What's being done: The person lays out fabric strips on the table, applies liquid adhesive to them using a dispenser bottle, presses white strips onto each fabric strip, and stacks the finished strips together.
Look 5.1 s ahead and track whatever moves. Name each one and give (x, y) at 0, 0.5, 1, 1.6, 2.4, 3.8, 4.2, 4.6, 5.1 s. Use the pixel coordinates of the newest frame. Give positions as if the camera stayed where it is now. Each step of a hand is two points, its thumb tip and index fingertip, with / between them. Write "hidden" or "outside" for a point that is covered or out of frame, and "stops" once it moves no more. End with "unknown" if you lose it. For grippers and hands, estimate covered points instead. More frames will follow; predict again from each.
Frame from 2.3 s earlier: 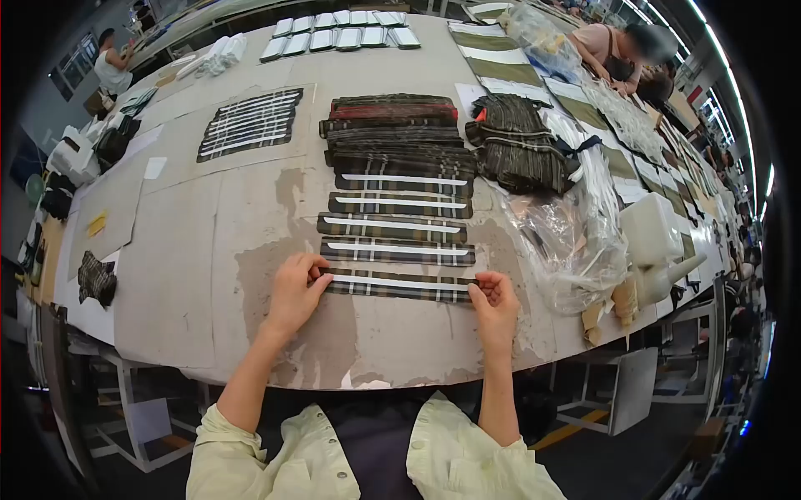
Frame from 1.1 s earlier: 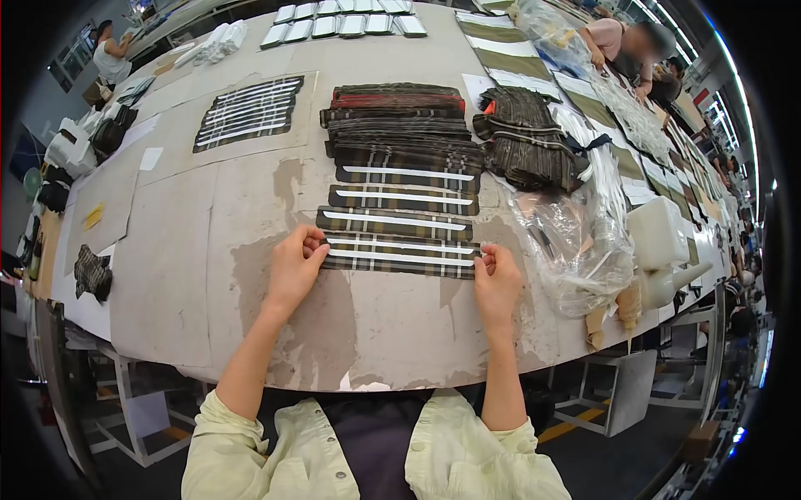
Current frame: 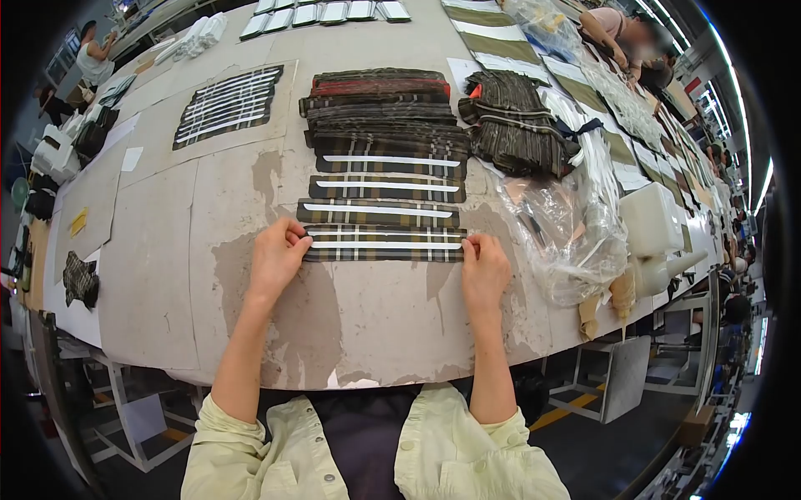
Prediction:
plaid fabric strip with white strip: (386, 249) (384, 249) (374, 234) (376, 234) (374, 232) (208, 180) (207, 149) stops
plaid fabric strip with white strip: (386, 234) (383, 233) (374, 218) (376, 219) (374, 218) (206, 168) (208, 139) stops
plaid fabric strip with white strip: (378, 212) (378, 212) (378, 212) (378, 212) (372, 207) (195, 159) (200, 130) stops
left hand: (306, 240)/(298, 235) (304, 240)/(298, 235) (295, 221)/(286, 208) (302, 219)/(296, 206) (302, 216)/(293, 210) (162, 187)/(156, 176) (168, 151)/(163, 141) stops
right hand: (469, 243)/(471, 244) (466, 245)/(471, 242) (463, 229)/(468, 225) (461, 228)/(462, 217) (456, 222)/(458, 221) (257, 139)/(255, 137) (255, 117)/(255, 115) (257, 121)/(256, 118) (256, 125)/(256, 125)

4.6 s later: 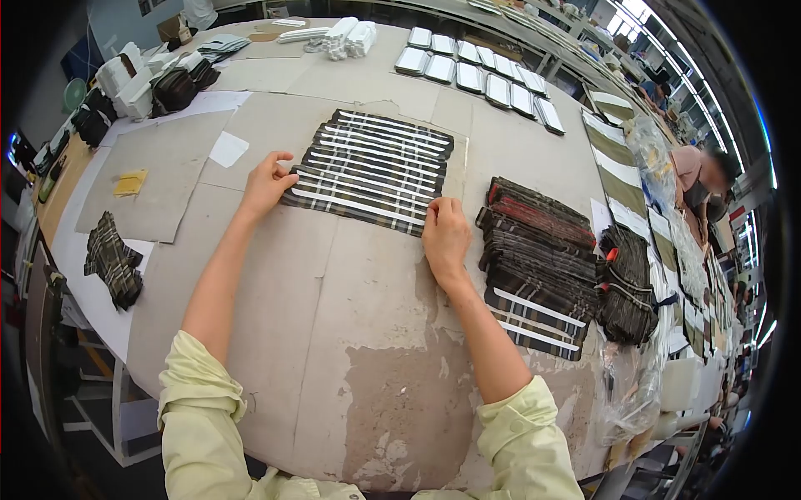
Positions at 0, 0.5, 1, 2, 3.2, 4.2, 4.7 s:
plaid fabric strip with white strip: (354, 209) (359, 213) (363, 215) (357, 210) (370, 221) stops
left hand: (295, 178)/(290, 159) (293, 179)/(291, 165) (294, 192)/(290, 190) (286, 189)/(281, 190) (314, 219)/(321, 210) (494, 327)/(494, 319) (495, 309)/(495, 295)
right hand: (435, 210)/(435, 206) (435, 217)/(434, 216) (435, 215)/(436, 218) (428, 214)/(435, 223) (589, 348)/(578, 369) (584, 347)/(586, 348) (597, 337)/(600, 338)

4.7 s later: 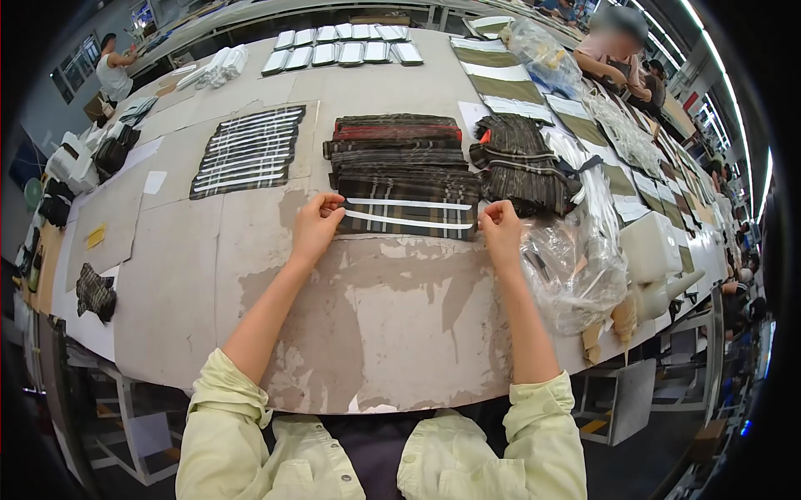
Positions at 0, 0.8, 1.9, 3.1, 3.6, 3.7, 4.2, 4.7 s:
plaid fabric strip with white strip: (408, 224) (407, 226) (410, 217) (372, 234) (368, 235) (370, 235) (370, 236) (364, 243)
plaid fabric strip with white strip: (408, 205) (408, 205) (409, 204) (372, 220) (368, 221) (370, 221) (370, 222) (364, 227)
left hand: (341, 211)/(340, 201) (342, 212)/(341, 208) (347, 205)/(344, 205) (303, 231)/(296, 237) (300, 226)/(299, 221) (307, 229)/(303, 223) (310, 229)/(305, 224) (304, 238)/(301, 244)
right hand: (481, 211)/(487, 211) (476, 227)/(480, 224) (474, 210)/(476, 210) (439, 217)/(445, 209) (437, 216)/(441, 209) (438, 217)/(441, 210) (437, 216)/(440, 210) (436, 223)/(439, 215)

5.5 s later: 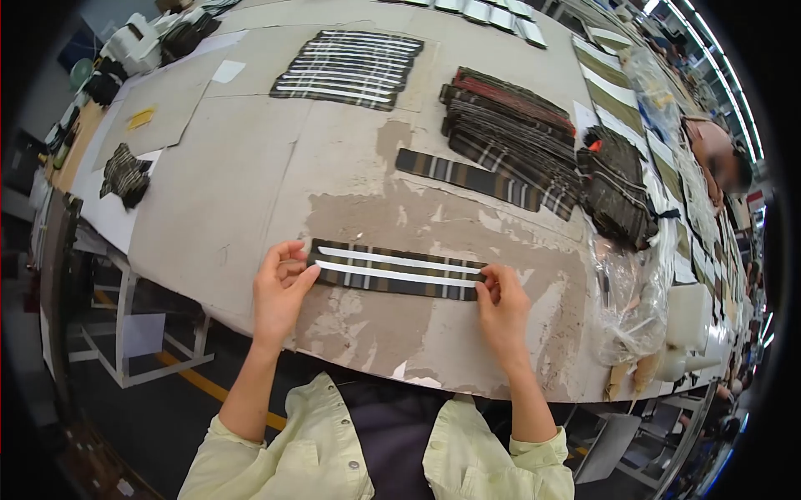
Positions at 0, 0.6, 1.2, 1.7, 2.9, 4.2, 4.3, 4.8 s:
plaid fabric strip with white strip: (396, 279) (400, 278) (399, 280) (399, 280) (338, 195) (329, 109) stops
plaid fabric strip with white strip: (398, 260) (400, 259) (402, 261) (402, 263) (335, 175) (331, 95) stops
left hand: (317, 270)/(304, 245) (321, 267)/(309, 237) (317, 261)/(312, 236) (320, 260)/(315, 235) (261, 170)/(258, 150) (271, 93)/(265, 83) stops
right hand: (480, 286)/(485, 273) (487, 282)/(489, 275) (487, 292)/(491, 283) (485, 292)/(491, 278) (423, 199)/(436, 171) (393, 110)/(397, 95) stops

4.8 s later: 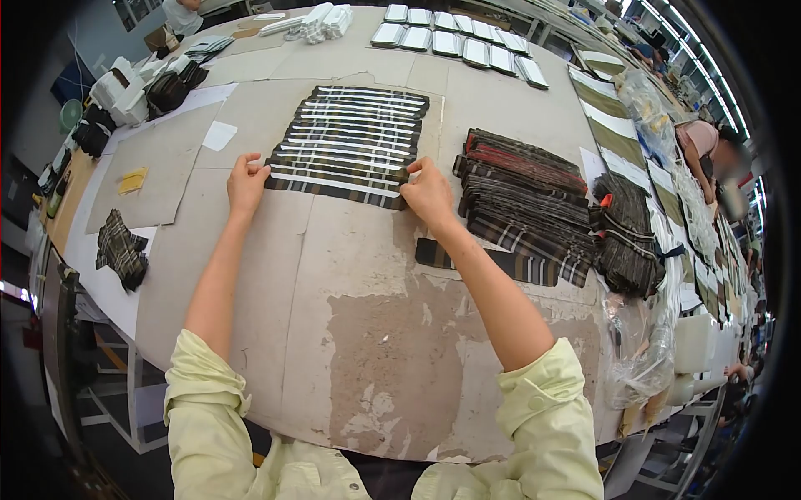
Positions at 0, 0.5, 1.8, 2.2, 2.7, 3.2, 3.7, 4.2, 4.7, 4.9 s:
dark plaid fabric strip: (496, 264) (496, 264) (516, 283) (524, 309) (477, 438) stops
olive plaid fabric strip: hidden hidden hidden (540, 318) (540, 318) (540, 318) (519, 328) (486, 406) stops
left hand: (267, 168)/(258, 155) (264, 167)/(259, 159) (469, 276)/(467, 264) (533, 323)/(537, 311) (432, 440)/(433, 436) (456, 363)/(457, 351) (488, 316)/(490, 305) (426, 406)/(421, 402) (424, 421)/(422, 408) (391, 388)/(393, 380)
right hand: (408, 190)/(412, 171) (406, 189)/(409, 170) (574, 307)/(577, 285) (540, 325)/(539, 303) (534, 446)/(540, 435) (558, 367)/(560, 353) (532, 329)/(544, 319) (554, 426)/(561, 409) (560, 422)/(569, 410) (586, 403)/(594, 395)

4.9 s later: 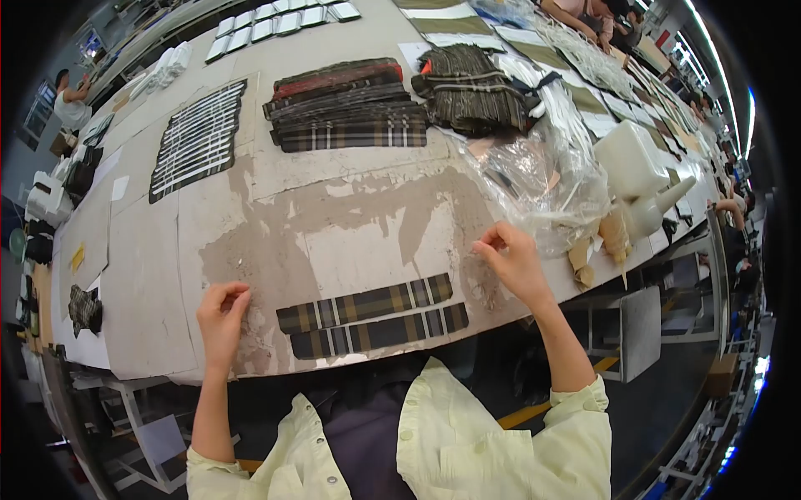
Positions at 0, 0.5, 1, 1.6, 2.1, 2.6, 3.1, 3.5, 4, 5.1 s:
dark plaid fabric strip: (353, 136) (351, 147) (365, 167) (331, 183) (365, 240) (356, 273) (364, 271) stops
dark plaid fabric strip: hidden hidden hidden hidden (359, 153) (359, 153) (351, 149) (358, 182) (344, 188) (353, 238)
left hand: (245, 296)/(243, 288) (302, 193)/(303, 189) (322, 165)/(323, 137) (316, 193)/(326, 156) (325, 253)/(326, 248) (296, 280)/(297, 268) (330, 163)/(337, 143) (315, 177)/(316, 169) (295, 197)/(294, 195) (276, 254)/(273, 243)
right hand: (476, 250)/(482, 238) (339, 159)/(342, 147) (354, 195)/(339, 185) (355, 200)/(351, 185) (400, 224)/(402, 217) (431, 257)/(432, 247) (366, 159)/(366, 152) (365, 177)/(376, 163) (381, 177)/(381, 174) (427, 217)/(437, 217)

